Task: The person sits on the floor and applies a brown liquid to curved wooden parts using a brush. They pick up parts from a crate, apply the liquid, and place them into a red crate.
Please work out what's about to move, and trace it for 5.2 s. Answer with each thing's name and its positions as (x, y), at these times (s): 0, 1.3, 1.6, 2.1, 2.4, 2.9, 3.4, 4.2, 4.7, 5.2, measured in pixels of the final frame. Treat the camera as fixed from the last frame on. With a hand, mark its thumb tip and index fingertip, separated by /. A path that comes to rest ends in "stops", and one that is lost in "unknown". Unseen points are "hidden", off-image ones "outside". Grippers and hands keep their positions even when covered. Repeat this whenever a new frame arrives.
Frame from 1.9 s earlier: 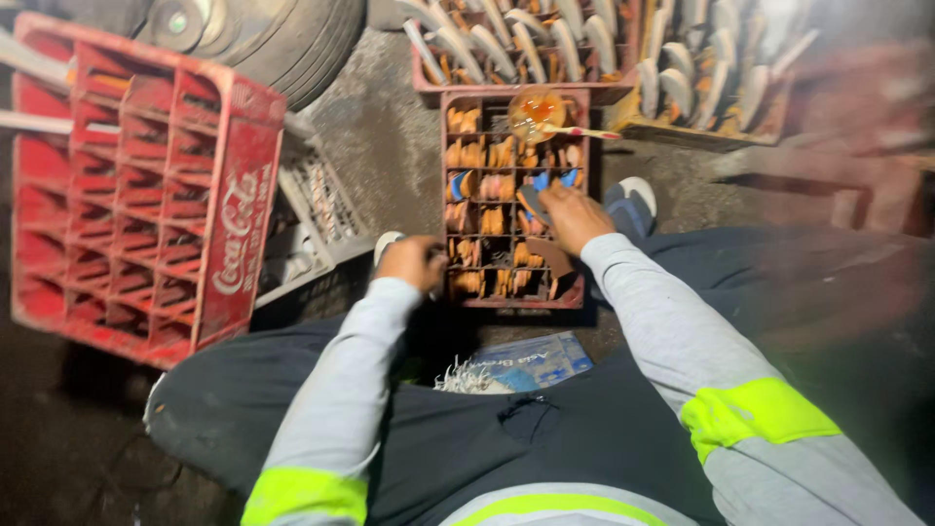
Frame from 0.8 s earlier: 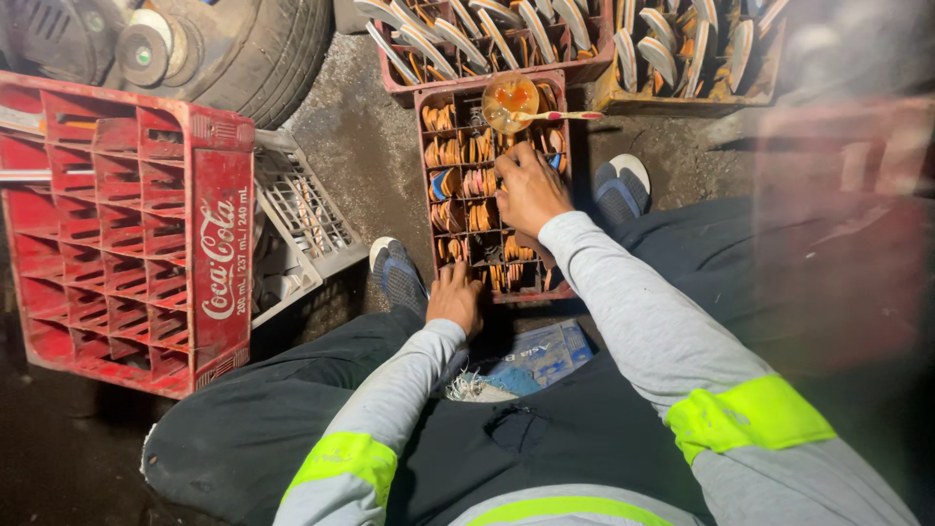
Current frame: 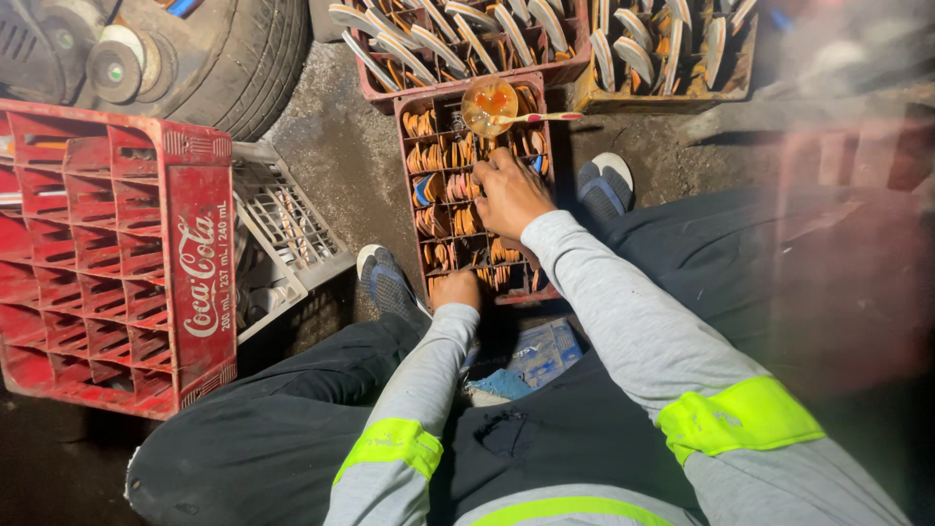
brown curved wooden piece: hidden (477, 206) (474, 191) (468, 195) (476, 189) (424, 276) (378, 325) (359, 314) (515, 261) (509, 272)
left hand: (467, 282)/(467, 287) (474, 291)/(472, 292) (480, 283)/(480, 287) (472, 281)/(475, 287) (468, 277)/(470, 280) (402, 259)/(404, 258) (386, 252)/(396, 241) (401, 230)/(406, 226) (417, 226)/(425, 217) (450, 251)/(446, 247)
right hand: (481, 203)/(480, 179) (492, 216)/(489, 196) (490, 210)/(489, 191) (479, 203)/(478, 187) (481, 206)/(481, 181) (441, 268)/(421, 245) (434, 249)/(421, 247) (445, 277)/(445, 254) (550, 244)/(552, 237) (549, 257)/(553, 246)

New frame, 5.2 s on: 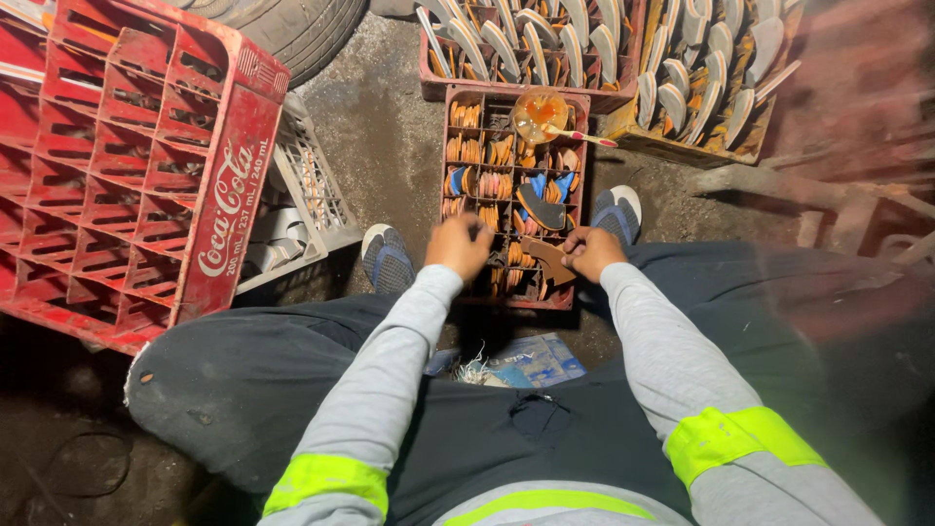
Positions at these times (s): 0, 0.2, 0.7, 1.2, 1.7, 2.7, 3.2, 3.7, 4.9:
dark brown curved wooden piece: hidden hidden hidden hidden (497, 270) (475, 235) (449, 227) (439, 218) hidden
left hand: (487, 231)/(481, 229) (481, 276)/(479, 268) (489, 283)/(481, 275) (491, 279)/(473, 277) (466, 264)/(459, 261) (437, 211)/(445, 191) (410, 199)/(420, 181) (437, 209)/(438, 192) (473, 246)/(460, 235)
right hand: (565, 262)/(570, 253) (567, 260)/(571, 252) (546, 241)/(550, 229) (533, 233)/(533, 220) (504, 237)/(508, 237) (488, 268)/(493, 235) (592, 177)/(586, 160) (655, 232)/(655, 200) (636, 237)/(636, 203)

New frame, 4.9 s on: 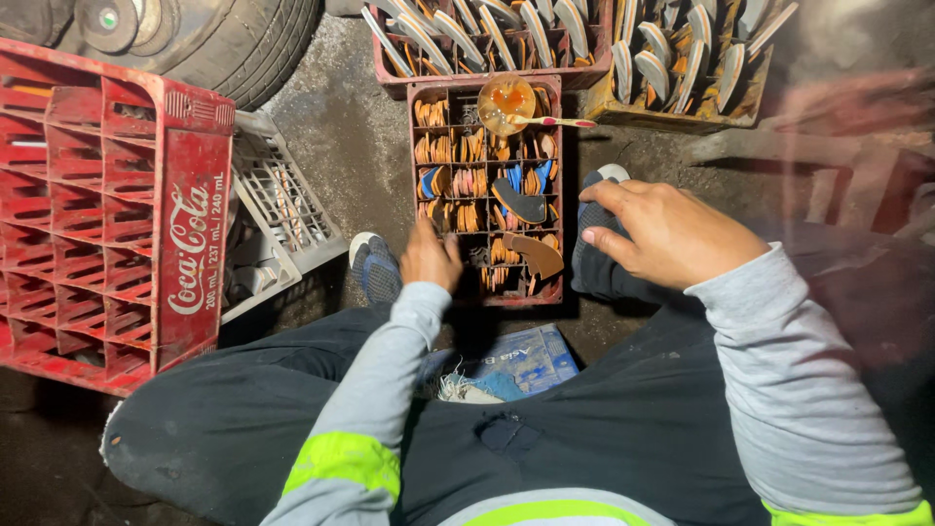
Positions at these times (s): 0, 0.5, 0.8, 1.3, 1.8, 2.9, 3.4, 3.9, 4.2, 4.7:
orange curved wooden piece: hidden hidden hidden (481, 293) (397, 347) (504, 280) (509, 275) stops
left hand: (450, 245)/(437, 235) (485, 268)/(491, 290) (483, 273)/(477, 286) (444, 292)/(438, 292) (412, 258)/(427, 239) (463, 222)/(454, 207) (456, 230)/(454, 229) (488, 279)/(470, 273) (483, 275)/(467, 272) (475, 278)/(454, 272)
right hand: (588, 236)/(588, 197) (550, 238)/(554, 209) (549, 235)/(546, 202) (511, 252)/(510, 233) (459, 284)/(452, 267) (552, 251)/(557, 243) (557, 252)/(560, 236) (528, 247)/(533, 233) (498, 236)/(500, 213) (494, 238)/(497, 219)

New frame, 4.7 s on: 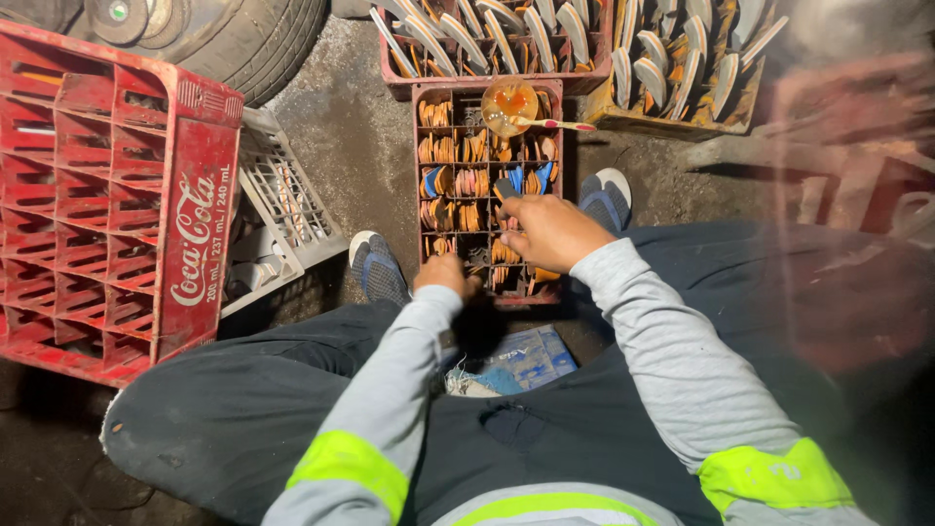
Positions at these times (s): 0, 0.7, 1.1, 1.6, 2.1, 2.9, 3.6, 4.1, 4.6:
dark gray curved piece with orange edge: hidden (441, 245) (440, 260) (418, 240) (466, 229) (485, 233) (479, 236) (472, 239) (455, 253)
left hand: (479, 281)/(458, 275) (415, 238)/(428, 222) (404, 235)/(413, 221) (398, 227)/(396, 209) (465, 238)/(461, 220) (428, 261)/(443, 240) (430, 267)/(451, 246) (449, 269)/(446, 247) (440, 266)/(443, 239)
right hand: (505, 239)/(508, 221) (456, 249)/(453, 250) (445, 283)/(442, 256) (472, 236)/(468, 193) (476, 254)/(478, 231) (484, 249)/(486, 221) (476, 249)/(484, 230) (467, 250)/(478, 237) (472, 269)/(453, 254)

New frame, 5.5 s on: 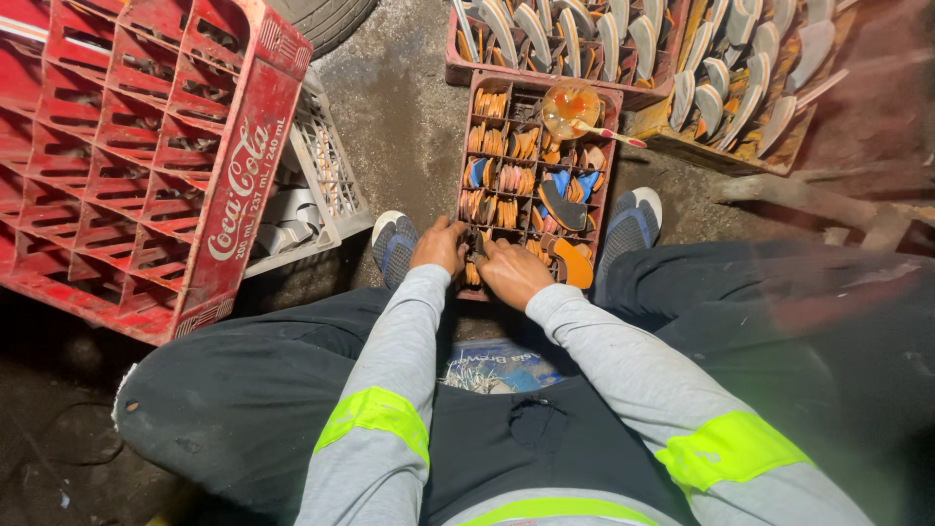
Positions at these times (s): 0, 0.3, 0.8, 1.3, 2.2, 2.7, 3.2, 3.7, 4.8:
dark gray curved piece with orange edge: (475, 241) (472, 239) hidden hidden (469, 242) (471, 254) (478, 252) (530, 224) (590, 264)
left hand: (461, 247)/(465, 225) (458, 244)/(466, 223) (467, 290)/(447, 278) (469, 276)/(445, 272) (441, 226)/(454, 208) (436, 222)/(451, 205) (445, 214)/(459, 196) (512, 210)/(516, 191) (577, 250)/(548, 232)
right hand: (489, 268)/(486, 260) (480, 261)/(473, 252) (511, 230)/(504, 213) (553, 254)/(548, 231) (482, 276)/(495, 257) (483, 300)/(500, 270) (574, 204)/(574, 198) (540, 256)/(557, 233) (589, 268)/(597, 257)

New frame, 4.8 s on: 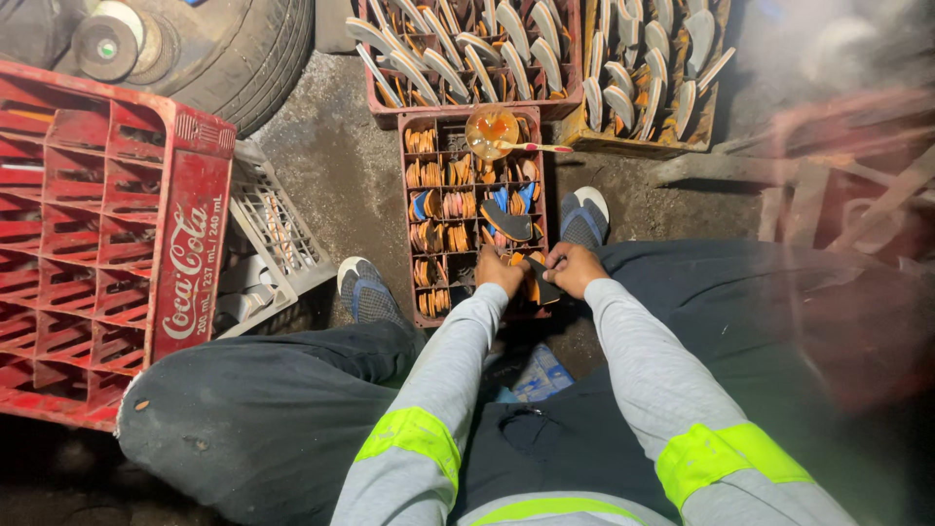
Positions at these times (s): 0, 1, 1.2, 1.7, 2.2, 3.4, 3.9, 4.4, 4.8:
stack of orange and gray curved pieces: hidden (417, 278) (382, 261) (413, 263) (430, 287) (380, 280) (432, 232) (471, 242) (476, 244)
left hand: (528, 261)/(499, 249) (413, 245)/(403, 220) (381, 232)/(369, 216) (411, 237)/(399, 212) (435, 262)/(418, 234) (390, 266)/(382, 247) (392, 225)/(386, 184) (408, 218)/(404, 204) (430, 231)/(421, 219)
right hand: (542, 276)/(548, 264) (443, 269)/(416, 281) (484, 213)/(445, 220) (476, 211)/(425, 209) (500, 193)/(436, 197) (431, 256)/(396, 269) (468, 248)/(455, 227) (484, 255)/(489, 245) (487, 255)/(494, 241)

